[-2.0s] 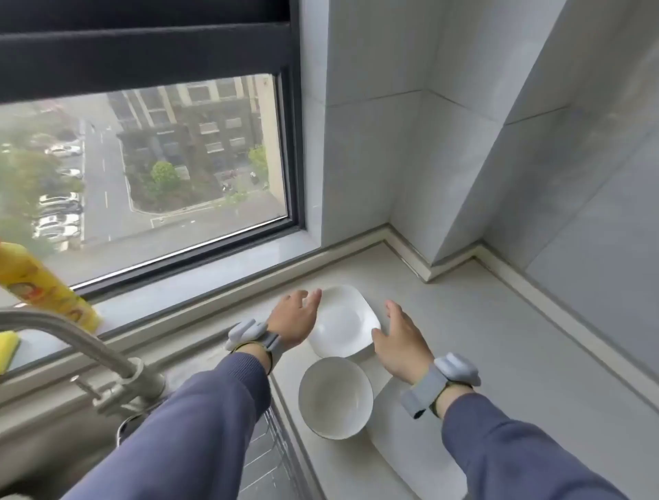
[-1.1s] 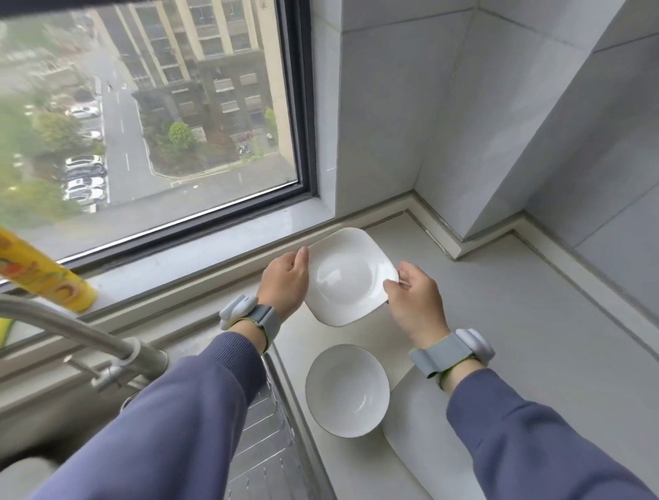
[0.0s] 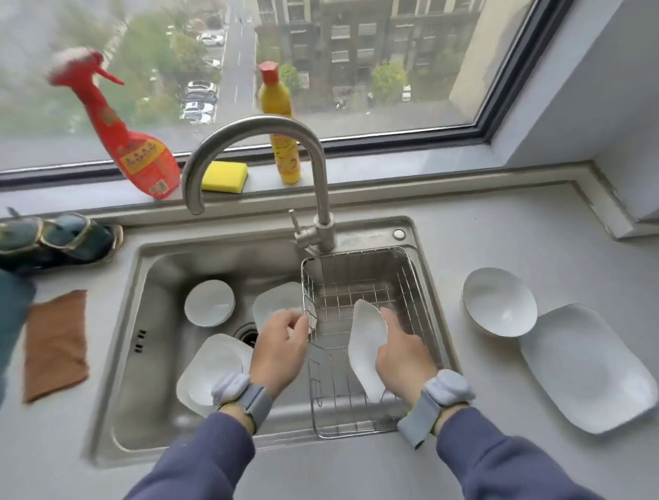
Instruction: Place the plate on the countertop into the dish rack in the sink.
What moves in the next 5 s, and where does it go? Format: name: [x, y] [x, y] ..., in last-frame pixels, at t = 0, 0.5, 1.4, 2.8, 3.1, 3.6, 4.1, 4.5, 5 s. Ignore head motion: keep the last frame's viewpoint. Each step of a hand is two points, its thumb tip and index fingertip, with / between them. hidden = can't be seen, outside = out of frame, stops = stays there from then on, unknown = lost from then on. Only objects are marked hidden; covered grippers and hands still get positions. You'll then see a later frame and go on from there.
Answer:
small white square plate: [368, 348] [356, 359] [343, 357] [330, 372] [330, 372] [359, 354] [353, 357] [354, 353] [357, 362]
small white square plate: [278, 304] [278, 304] [282, 311] [257, 303] [333, 278] [404, 319] [379, 353] [372, 357] [374, 359]
left hand: [303, 315]/[309, 326] [277, 332]/[283, 338] [268, 321]/[261, 326] [235, 340]/[235, 330] [310, 320]/[315, 311] [364, 367]/[356, 325] [354, 370]/[350, 328] [359, 370]/[353, 327] [373, 370]/[365, 322]
right hand: [390, 344]/[382, 304] [379, 352]/[367, 319] [344, 358]/[359, 320] [281, 315]/[295, 290] [357, 286]/[348, 275] [429, 325]/[422, 296] [398, 346]/[393, 332] [379, 339]/[383, 336] [375, 340]/[387, 330]

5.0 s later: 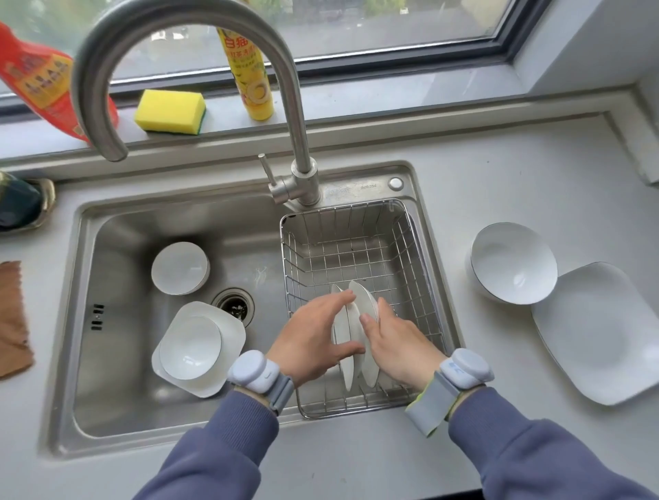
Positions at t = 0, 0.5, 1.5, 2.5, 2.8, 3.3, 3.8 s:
small white square plate: [344, 340] [356, 348] stops
large white square plate: [598, 332] [598, 332] [582, 331] [507, 264] [445, 289] [399, 313] [392, 324]
left hand: [363, 345]/[353, 290] [430, 295]/[432, 297] [576, 348]/[552, 325] [431, 280]/[430, 272] [395, 332]/[382, 293] [384, 336]/[373, 295] [385, 340]/[375, 292]
right hand: [365, 312]/[379, 297] [438, 271]/[430, 252] outside [609, 282]/[615, 217] [503, 289]/[495, 226] [432, 301]/[424, 262] [425, 312]/[413, 279]

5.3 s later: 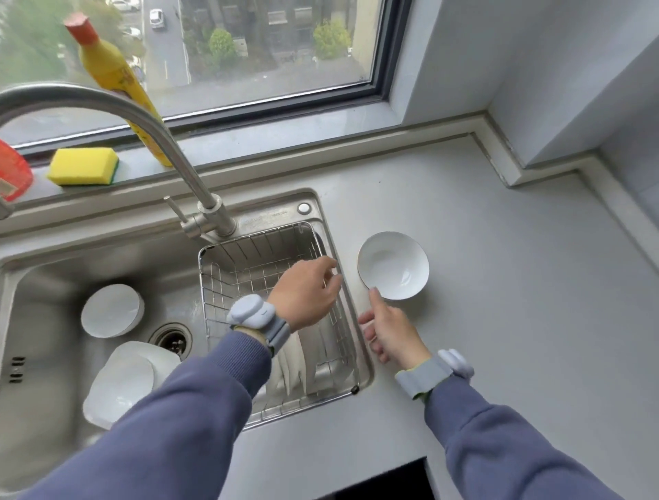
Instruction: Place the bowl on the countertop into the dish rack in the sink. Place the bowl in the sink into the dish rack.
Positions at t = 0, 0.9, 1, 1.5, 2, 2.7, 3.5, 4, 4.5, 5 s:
round white bowl: [393, 266] [333, 237] [305, 237] [250, 255] [245, 270] [242, 274] [243, 285] stops
round white bowl: [120, 387] [120, 387] [120, 387] [120, 387] [120, 387] [120, 387] [124, 384] [128, 385] [101, 331] [218, 261]
left hand: [339, 273]/[335, 264] [297, 253]/[303, 259] [273, 255]/[279, 262] [247, 281]/[249, 287] [245, 291]/[248, 297] [243, 295]/[251, 306] [89, 372]/[89, 378] [90, 358]/[106, 369] [67, 318]/[66, 315] [199, 290]/[207, 292]
right hand: [372, 286]/[360, 323] [355, 252]/[359, 278] [330, 248]/[338, 273] [281, 257]/[294, 270] [271, 269]/[285, 282] [265, 258]/[286, 277] [152, 386]/[158, 398] [136, 391]/[151, 373] [133, 326]/[135, 318] [248, 260]/[249, 248]

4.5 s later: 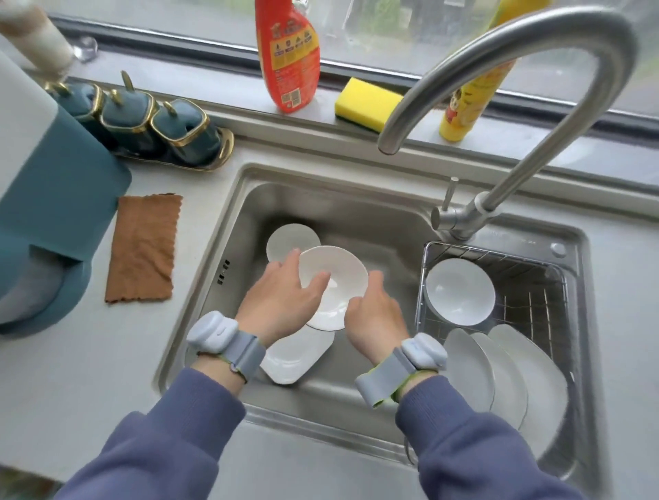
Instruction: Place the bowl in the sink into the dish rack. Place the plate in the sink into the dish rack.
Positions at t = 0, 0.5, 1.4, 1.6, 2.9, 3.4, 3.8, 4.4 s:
round white bowl: [331, 287] [486, 277] [473, 288] stops
white square plate: [295, 353] [295, 353] [295, 353] [295, 353] [290, 332] [293, 334] [304, 331] [378, 295]
left hand: [327, 266]/[304, 253] [465, 304]/[472, 311] [474, 321]/[471, 319] [473, 321]/[462, 316] [264, 329]/[250, 324] [268, 322]/[252, 317] [271, 314]/[262, 314] [338, 280]/[336, 274]
right hand: [363, 299]/[364, 289] [530, 297]/[526, 280] [497, 294]/[499, 284] [494, 294]/[497, 281] [329, 336]/[331, 341] [330, 334]/[333, 336] [342, 320]/[353, 316] [421, 301]/[406, 274]

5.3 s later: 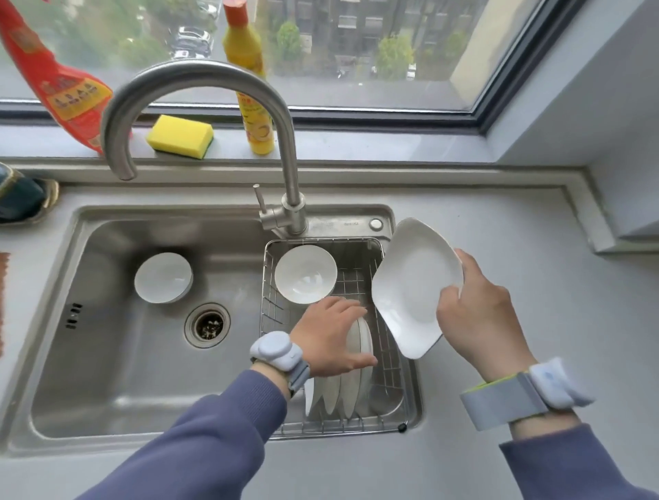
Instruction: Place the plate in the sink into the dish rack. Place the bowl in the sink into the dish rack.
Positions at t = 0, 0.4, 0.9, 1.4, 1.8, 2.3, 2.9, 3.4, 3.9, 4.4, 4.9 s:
white square plate: [416, 286] [387, 335] [371, 348] [369, 355] [366, 361] [401, 314] stops
small round white bowl: [164, 277] [164, 277] [164, 277] [164, 277] [164, 277] [164, 277] [164, 277] [164, 277] [165, 274] [209, 254] [296, 266]
left hand: [377, 357]/[365, 304] [362, 357]/[351, 305] [360, 357]/[349, 305] [371, 356]/[359, 303] [375, 356]/[362, 301] [320, 305]/[317, 286] [148, 315]/[158, 320] [156, 294]/[162, 302] [146, 299]/[154, 309] [189, 275]/[192, 307] [282, 299]/[290, 305]
right hand: [458, 288]/[449, 248] [425, 321]/[418, 305] [395, 333]/[394, 325] [372, 326]/[383, 331] [367, 317]/[378, 333] [328, 284]/[337, 263] [181, 299]/[179, 302] [182, 277]/[186, 301] [182, 277]/[193, 299] [249, 267]/[256, 288] [325, 266]/[331, 284]

